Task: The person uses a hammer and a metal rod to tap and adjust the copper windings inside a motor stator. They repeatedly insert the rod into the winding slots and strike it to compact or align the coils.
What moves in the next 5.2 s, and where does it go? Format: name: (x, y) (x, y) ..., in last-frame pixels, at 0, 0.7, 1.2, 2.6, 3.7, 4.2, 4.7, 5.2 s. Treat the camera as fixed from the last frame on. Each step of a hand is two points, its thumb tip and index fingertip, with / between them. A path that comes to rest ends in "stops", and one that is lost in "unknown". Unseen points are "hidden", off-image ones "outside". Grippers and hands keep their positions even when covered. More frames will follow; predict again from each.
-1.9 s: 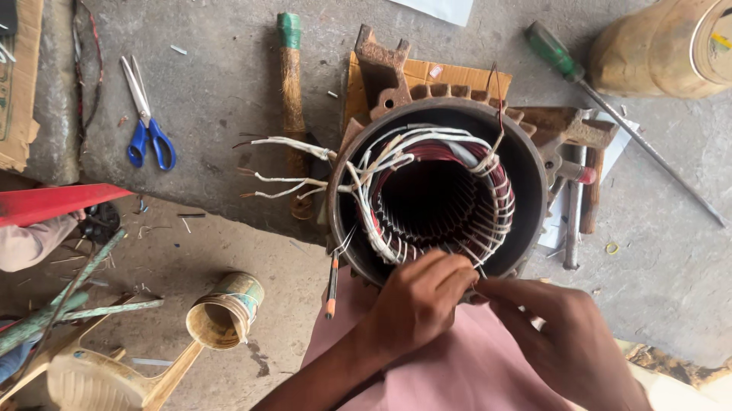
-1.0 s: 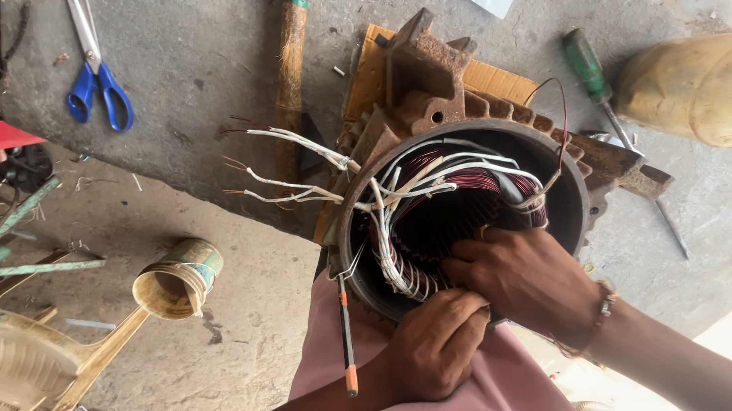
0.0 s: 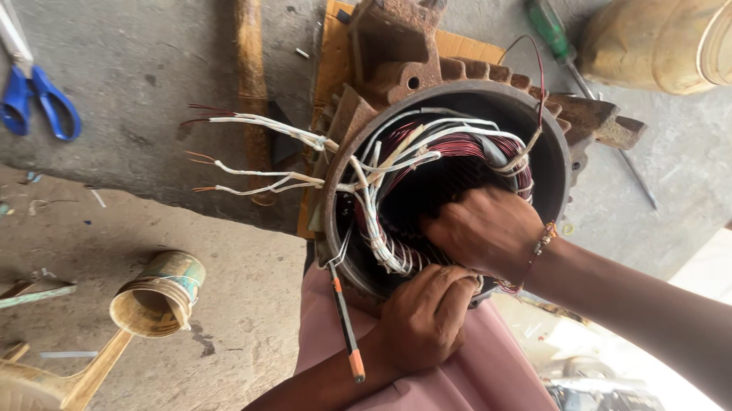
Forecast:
white lacing cord: (478, 282) (474, 280) hidden (474, 286) (472, 266) (468, 274) (473, 260) (472, 261)
left hand: (460, 294)/(469, 280) (452, 292)/(465, 273) (457, 267)/(464, 266) (495, 345)/(490, 325) (455, 238)/(466, 268) (465, 260)/(469, 284) (467, 265)/(469, 293) (471, 272)/(465, 298)
right hand: (448, 233)/(430, 228) (428, 230)/(433, 232) (427, 208)/(437, 219) (476, 275)/(478, 264) (456, 242)/(446, 237) (438, 231)/(465, 230) (444, 226)/(457, 228) (438, 232)/(453, 231)

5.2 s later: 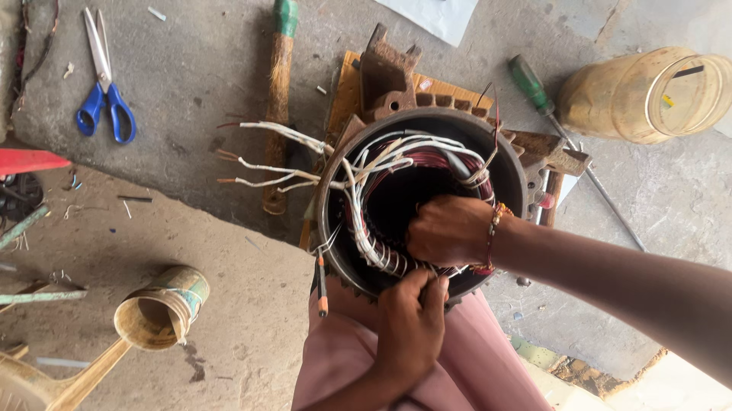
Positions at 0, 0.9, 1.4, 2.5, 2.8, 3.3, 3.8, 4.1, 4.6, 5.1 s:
white lacing cord: (451, 273) (442, 274) (448, 276) (448, 283) (448, 286) (444, 289) (440, 296) (439, 278) (449, 286) (445, 290)
left hand: (446, 278)/(440, 304) (438, 290)/(436, 286) (437, 291)/(438, 288) (441, 300)/(442, 293) (442, 303)/(442, 293) (454, 333)/(455, 320) (453, 347)/(449, 335) (431, 377)/(438, 347) (441, 282)/(436, 291) (433, 278)/(429, 292)
right hand: (423, 246)/(437, 248) (419, 241)/(432, 238) (427, 241)/(435, 247) (431, 253)/(443, 248) (433, 254)/(439, 244) (431, 235)/(432, 224) (433, 287)/(445, 281) (448, 291)/(447, 286) (448, 318)/(441, 303) (484, 240)/(511, 245)

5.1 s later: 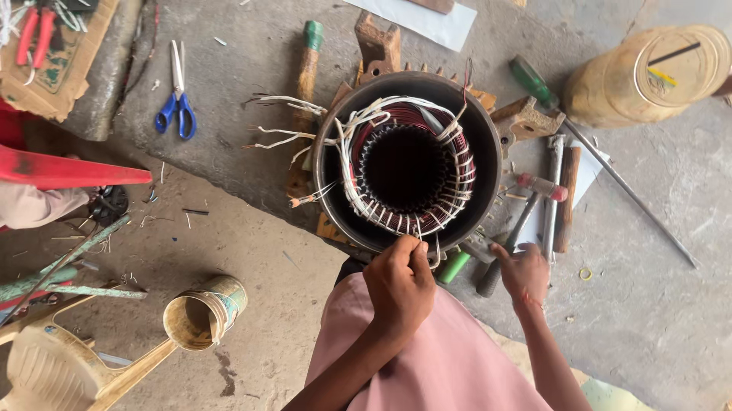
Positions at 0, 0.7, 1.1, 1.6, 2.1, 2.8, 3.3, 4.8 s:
hammer with green handle: (460, 260) (461, 249) (467, 261) (466, 255) (451, 243) (410, 224) (391, 226) (480, 236)
white lacing cord: (435, 253) (435, 253) (436, 250) (425, 237) (423, 243) hidden hidden (431, 249)
right hand: (489, 225)/(520, 234) (448, 252)/(451, 274) (466, 254)/(457, 255) (477, 276)/(490, 263) (488, 280)/(496, 273) (479, 253)/(470, 225) (443, 240)/(440, 208) (528, 272)/(536, 248)

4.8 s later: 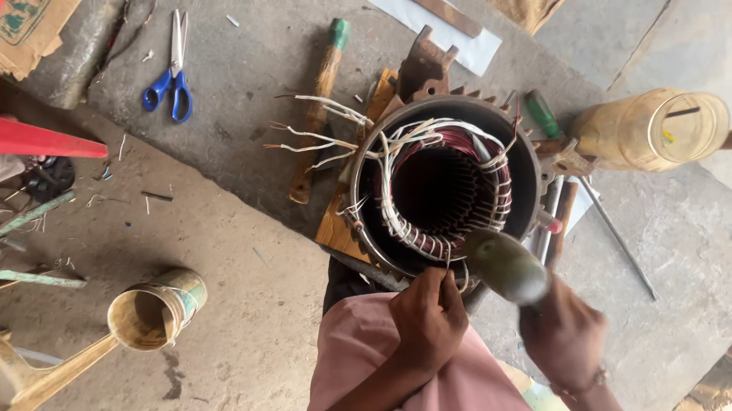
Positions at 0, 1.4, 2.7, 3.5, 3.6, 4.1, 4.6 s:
hammer with green handle: (508, 268) (523, 181) (454, 199) (464, 212) (506, 213) (477, 283) hidden
white lacing cord: (460, 276) (461, 272) (456, 271) (455, 274) (457, 278) (454, 280) (441, 260)
left hand: (452, 272)/(450, 279) (451, 271)/(448, 284) (451, 274)/(449, 287) (446, 276)/(445, 282) (449, 276)/(446, 284) (444, 274)/(439, 292) (450, 281)/(447, 297)
right hand: (534, 301)/(546, 281) (530, 231)/(534, 226) (462, 249)/(475, 245) (482, 265)/(495, 249) (509, 269)/(525, 250) (467, 266)/(468, 285) (434, 262)/(445, 265)

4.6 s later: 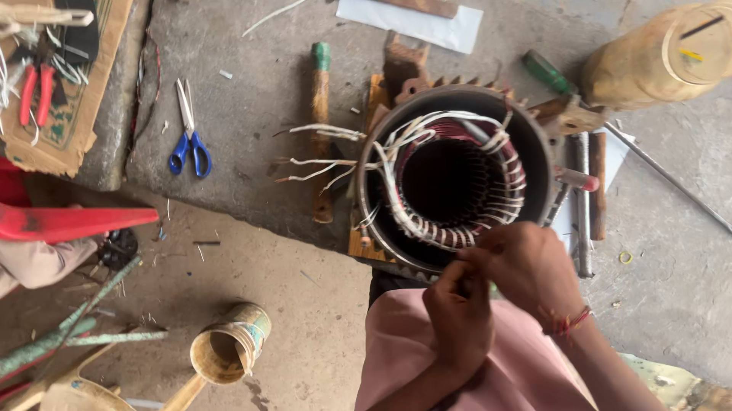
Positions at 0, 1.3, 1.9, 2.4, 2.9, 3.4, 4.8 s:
white lacing cord: (471, 247) (469, 261) (472, 265) (494, 266) (497, 268) (495, 257) (502, 267)
left hand: (485, 266)/(486, 282) (415, 275)/(427, 248) (455, 262)/(467, 233) (458, 263)/(470, 238) (471, 251)/(471, 244) (478, 247)/(465, 244) (473, 247)/(465, 241)
right hand: (464, 250)/(476, 250) (480, 279)/(474, 262) (487, 284)/(479, 265) (496, 293)/(485, 272) (498, 299)/(484, 277) (492, 293)/(480, 262) (575, 246)/(573, 243)

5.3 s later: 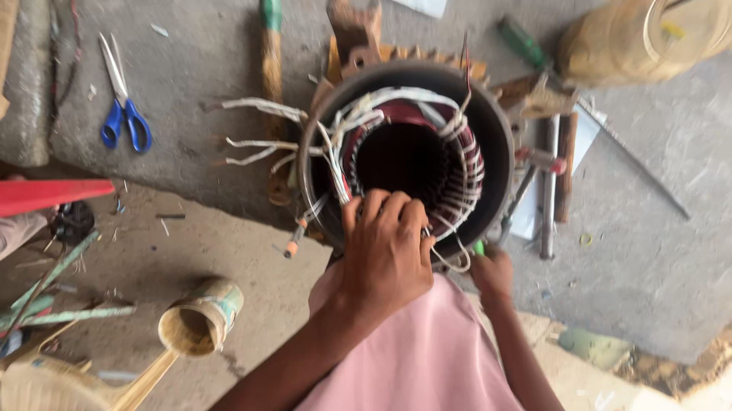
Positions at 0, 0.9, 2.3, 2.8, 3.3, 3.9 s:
hammer with green handle: (480, 245) (521, 243) (457, 120) (415, 131) (461, 135) (526, 255)
left hand: (431, 239)/(423, 227) (434, 236)/(424, 223) (434, 235)/(407, 209) (433, 235)/(402, 212) stops
right hand: (463, 242)/(462, 241) (520, 252)/(530, 241) (465, 170)/(464, 136) (426, 176)/(422, 145) (480, 182)/(476, 159) (514, 278)/(520, 256)

